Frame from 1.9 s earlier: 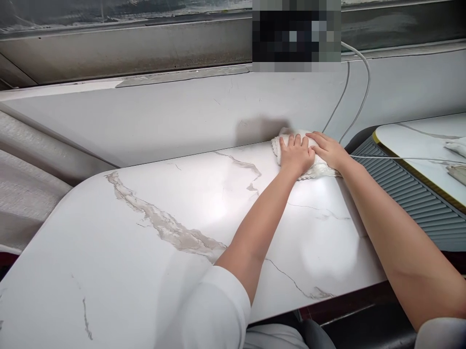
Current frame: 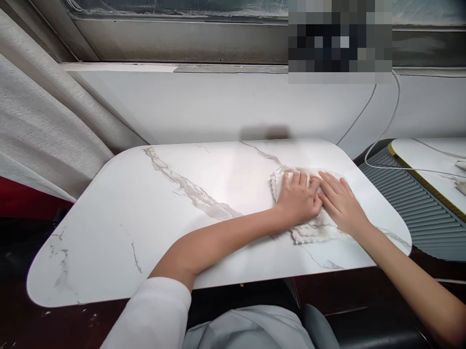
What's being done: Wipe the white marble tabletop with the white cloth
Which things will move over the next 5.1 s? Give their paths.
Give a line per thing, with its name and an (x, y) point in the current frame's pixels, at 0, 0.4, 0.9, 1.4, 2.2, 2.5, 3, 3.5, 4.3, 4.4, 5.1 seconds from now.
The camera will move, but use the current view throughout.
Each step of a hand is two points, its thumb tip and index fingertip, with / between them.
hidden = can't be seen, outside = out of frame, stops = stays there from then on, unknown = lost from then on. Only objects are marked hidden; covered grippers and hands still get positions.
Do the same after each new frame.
white cloth: (307, 204) (299, 173) (288, 154) (284, 155) (286, 209) (282, 231) (254, 232) (236, 177) (223, 155) (221, 154) (207, 177)
left hand: (317, 194)/(313, 180) (305, 163)/(306, 152) (289, 142)/(289, 137) (282, 142)/(282, 137) (288, 200)/(282, 181) (284, 222)/(278, 196) (249, 221)/(252, 197) (232, 162)/(236, 155) (219, 142)/(223, 138) (216, 142)/(220, 138) (200, 164)/(205, 156)
right hand: (320, 194)/(309, 176) (310, 164)/(302, 152) (294, 144)/(290, 135) (288, 144)/(284, 135) (291, 204)/(286, 181) (284, 228)/(284, 198) (252, 226)/(246, 196) (234, 171)/(233, 156) (222, 147)/(221, 139) (219, 147)/(217, 140) (205, 170)/(203, 157)

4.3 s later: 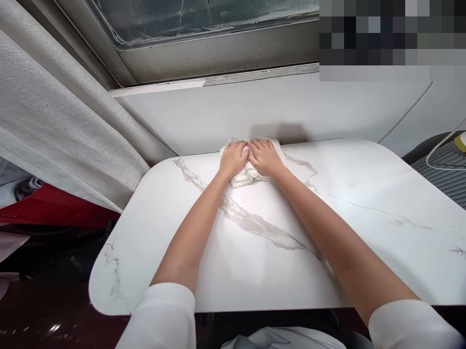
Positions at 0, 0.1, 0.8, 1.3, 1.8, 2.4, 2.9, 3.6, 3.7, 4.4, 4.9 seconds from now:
white cloth: (250, 162) (247, 161) (236, 185) (229, 251) (193, 273) (195, 182) (193, 168) (172, 178) (168, 183) (144, 257) (136, 286)
left hand: (246, 149)/(249, 144) (243, 150)/(245, 145) (230, 173)/(232, 164) (219, 236)/(223, 213) (180, 253)/(185, 230) (187, 172)/(189, 164) (183, 159)/(187, 152) (162, 172)/(165, 163) (158, 177)/(161, 167) (131, 251)/(137, 227) (122, 283)/(126, 254)
right hand: (249, 154)/(246, 146) (246, 154)/(243, 147) (234, 179)/(231, 165) (223, 248)/(219, 219) (182, 264)/(177, 238) (195, 175)/(197, 164) (192, 161)/(196, 152) (166, 176)/(170, 161) (161, 182)/(166, 165) (132, 263)/(137, 231) (125, 294)/(126, 257)

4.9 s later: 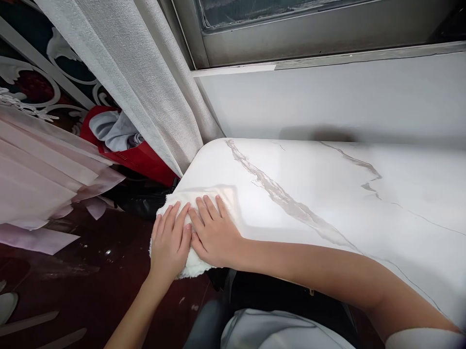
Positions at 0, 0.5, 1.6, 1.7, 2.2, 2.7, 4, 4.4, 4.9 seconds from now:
white cloth: (195, 231) (211, 187) (242, 149) (245, 149) (245, 170) (241, 217) (295, 151) (310, 150) (329, 162)
left hand: (186, 225)/(190, 205) (206, 178)/(207, 168) (236, 142)/(239, 135) (238, 143)/(242, 136) (240, 161)/(244, 152) (236, 209)/(239, 190) (293, 142)/(294, 135) (307, 141)/(307, 135) (326, 152)/(322, 143)
right hand: (190, 233)/(190, 207) (210, 183)/(208, 168) (240, 146)/(239, 136) (243, 147)/(242, 137) (243, 168)/(245, 154) (240, 218)/(238, 195) (302, 143)/(296, 135) (317, 142)/(310, 134) (333, 154)/(326, 144)

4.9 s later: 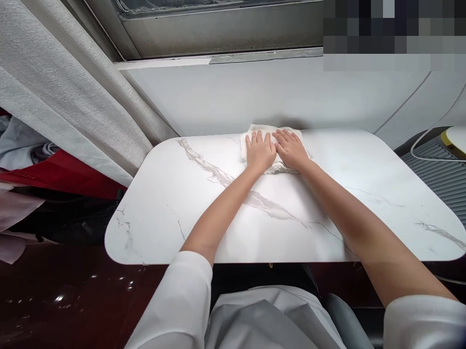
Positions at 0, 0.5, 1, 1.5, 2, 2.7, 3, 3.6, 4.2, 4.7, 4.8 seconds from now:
white cloth: (275, 150) (280, 182) (311, 237) (314, 201) (303, 152) (331, 154) (348, 175) (407, 240) (411, 202) (366, 153) (361, 149)
left hand: (270, 142)/(268, 134) (279, 173)/(275, 159) (314, 232)/(306, 205) (320, 195)/(312, 174) (297, 141)/(294, 134) (337, 144)/(331, 134) (352, 166)/(344, 150) (417, 237)/(400, 203) (419, 196)/(401, 172) (368, 145)/(360, 133) (364, 140)/(357, 130)
right hand: (277, 143)/(272, 135) (284, 175)/(279, 160) (318, 234)/(310, 203) (323, 195)/(313, 174) (300, 144)/(295, 134) (342, 145)/(333, 137) (354, 166)/(345, 153) (414, 237)/(404, 207) (412, 189)/(394, 172) (369, 142)/(355, 133) (366, 138)/(353, 129)

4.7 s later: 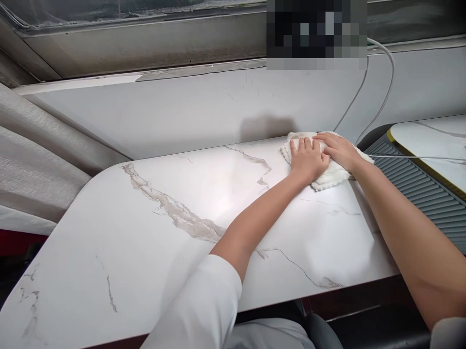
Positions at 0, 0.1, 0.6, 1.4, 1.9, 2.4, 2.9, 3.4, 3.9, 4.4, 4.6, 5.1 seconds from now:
white cloth: (323, 160) (319, 155) (315, 154) (364, 209) (354, 242) (306, 200) (282, 159) (267, 155) (261, 177) (269, 253) (254, 272) (223, 223)
left hand: (322, 153)/(314, 140) (318, 148)/(312, 137) (316, 147)/(312, 136) (362, 204)/(349, 180) (351, 241)/(339, 208) (302, 187)/(298, 170) (279, 146)/(277, 138) (259, 143)/(259, 136) (254, 165)/(253, 153) (262, 239)/(263, 211) (244, 259)/(248, 226) (211, 211)/(215, 192)
right hand: (324, 149)/(311, 140) (320, 145)/(309, 136) (321, 142)/(311, 134) (364, 202)/(349, 179) (352, 239)/(342, 207) (308, 190)/(300, 172) (284, 148)/(282, 138) (265, 145)/(264, 135) (259, 167)/(257, 154) (266, 247)/(262, 211) (248, 266)/(244, 228) (217, 216)/(216, 192)

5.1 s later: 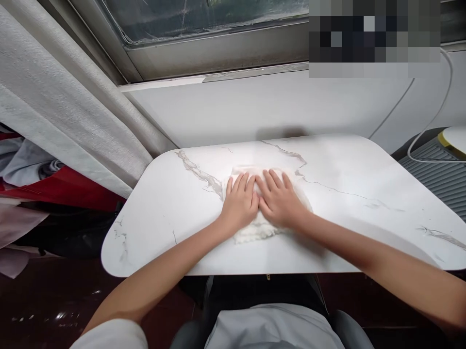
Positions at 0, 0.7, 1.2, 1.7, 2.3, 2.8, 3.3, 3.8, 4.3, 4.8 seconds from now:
white cloth: (262, 204) (256, 153) (234, 156) (236, 200) (204, 246) (204, 189) (206, 158) (185, 158) (170, 174) (153, 226)
left hand: (253, 191)/(255, 177) (249, 142)/(255, 139) (227, 144)/(232, 141) (232, 192)/(233, 178) (198, 237)/(200, 214) (196, 181)/(200, 171) (200, 150)/(205, 145) (179, 150)/(184, 145) (162, 168)/(168, 160) (143, 218)/(151, 202)
right hand: (259, 196)/(256, 177) (258, 143)/(254, 139) (233, 147)/(232, 142) (238, 195)/(236, 178) (202, 244)/(195, 216) (202, 183)/(200, 169) (204, 152)/(206, 144) (182, 153)/(185, 145) (164, 172)/(168, 159) (146, 223)/(151, 201)

